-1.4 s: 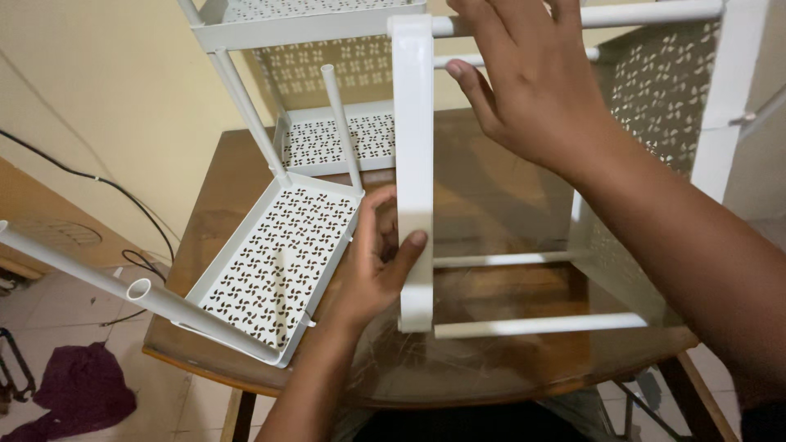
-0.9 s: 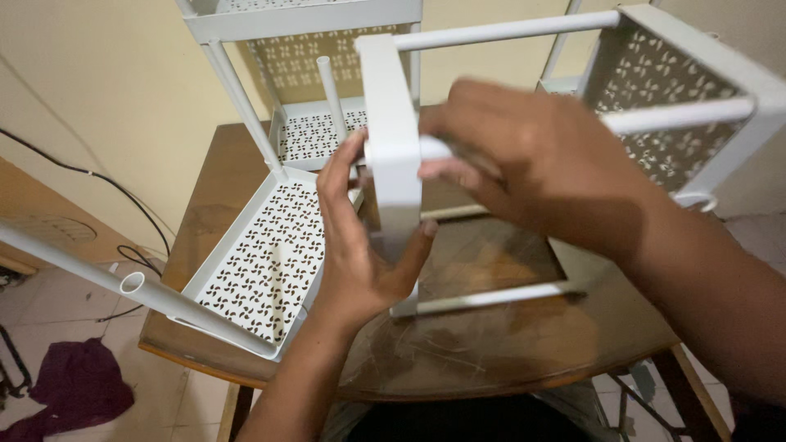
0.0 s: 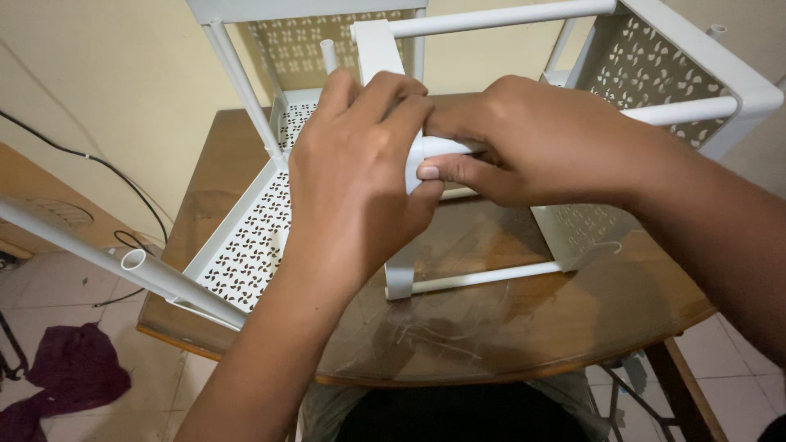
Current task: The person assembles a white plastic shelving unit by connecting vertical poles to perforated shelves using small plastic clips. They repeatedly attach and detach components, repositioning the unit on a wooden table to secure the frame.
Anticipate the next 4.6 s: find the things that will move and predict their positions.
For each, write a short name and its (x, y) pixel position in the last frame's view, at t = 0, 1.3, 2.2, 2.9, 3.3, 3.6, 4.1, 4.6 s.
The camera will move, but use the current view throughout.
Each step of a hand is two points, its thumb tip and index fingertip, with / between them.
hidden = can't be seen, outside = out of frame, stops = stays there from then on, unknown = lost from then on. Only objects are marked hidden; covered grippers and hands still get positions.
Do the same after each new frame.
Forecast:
white perforated shelf tray without poles: (393, 166) (391, 168) (388, 169) (389, 166) (391, 165) (410, 177) (431, 240) (417, 202)
white perforated shelf tray with four poles: (639, 117) (634, 123) (633, 133) (643, 128) (650, 134) (676, 159) (675, 212) (628, 188)
left hand: (420, 175)/(425, 114) (427, 183)/(421, 125) (417, 172)/(420, 123) (416, 172)/(423, 120) (413, 173)/(419, 123) (416, 290)/(428, 169) (456, 204)/(424, 115) (460, 245)/(463, 204)
right hand: (429, 177)/(426, 138) (438, 187)/(453, 156) (433, 181)/(457, 154) (430, 186)/(453, 151) (428, 207)/(468, 184) (436, 269)/(479, 232) (485, 361)/(479, 336) (456, 342)/(467, 317)

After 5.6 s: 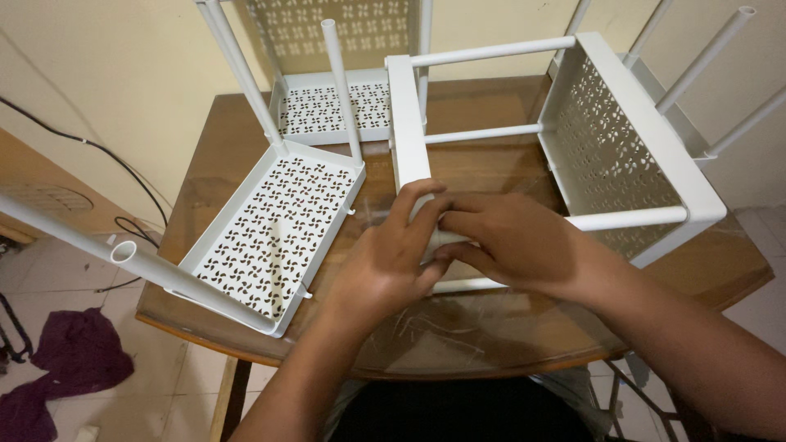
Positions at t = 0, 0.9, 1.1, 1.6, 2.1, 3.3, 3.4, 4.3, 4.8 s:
white perforated shelf tray without poles: (409, 166) (408, 161) (408, 161) (409, 159) (398, 155) (414, 159) (432, 158) (478, 145) (493, 134)
white perforated shelf tray with four poles: (608, 150) (605, 143) (605, 143) (611, 142) (604, 130) (541, 192) (534, 189) (532, 160) (518, 149)
left hand: (449, 260)/(447, 199) (447, 245)/(444, 197) (445, 246)/(444, 199) (449, 250)/(444, 202) (448, 243)/(446, 209) (443, 250)/(412, 220) (451, 253)/(421, 218) (475, 279)/(467, 239) (477, 272)/(467, 245)
right hand: (442, 257)/(444, 233) (442, 249)/(442, 222) (447, 248)/(448, 223) (446, 249)/(451, 224) (466, 252)/(460, 217) (774, 109)/(732, 169) (769, 105)/(727, 160) (650, 179)/(673, 161) (503, 240)/(497, 201)

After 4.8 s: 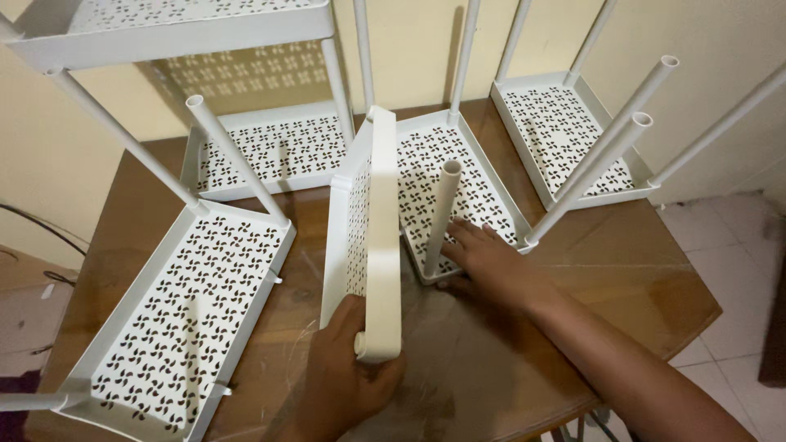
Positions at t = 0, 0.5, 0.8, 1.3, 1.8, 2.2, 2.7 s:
white perforated shelf tray without poles: (366, 233) (381, 226) (388, 233) (355, 282) (339, 298) stops
white perforated shelf tray with four poles: (448, 190) (468, 155) (474, 153) (467, 158) stops
left hand: (399, 351)/(385, 320) (404, 349)/(394, 310) (416, 365)/(410, 321) (398, 405)/(408, 339) (422, 402)/(425, 362) (413, 352)/(407, 309) (429, 211)/(432, 196)
right hand: (443, 286)/(434, 244) (454, 238)/(451, 201) (452, 232)/(455, 193) (464, 220)/(471, 225) (423, 256)/(434, 255) (485, 202)/(482, 228) (452, 180)/(457, 181)

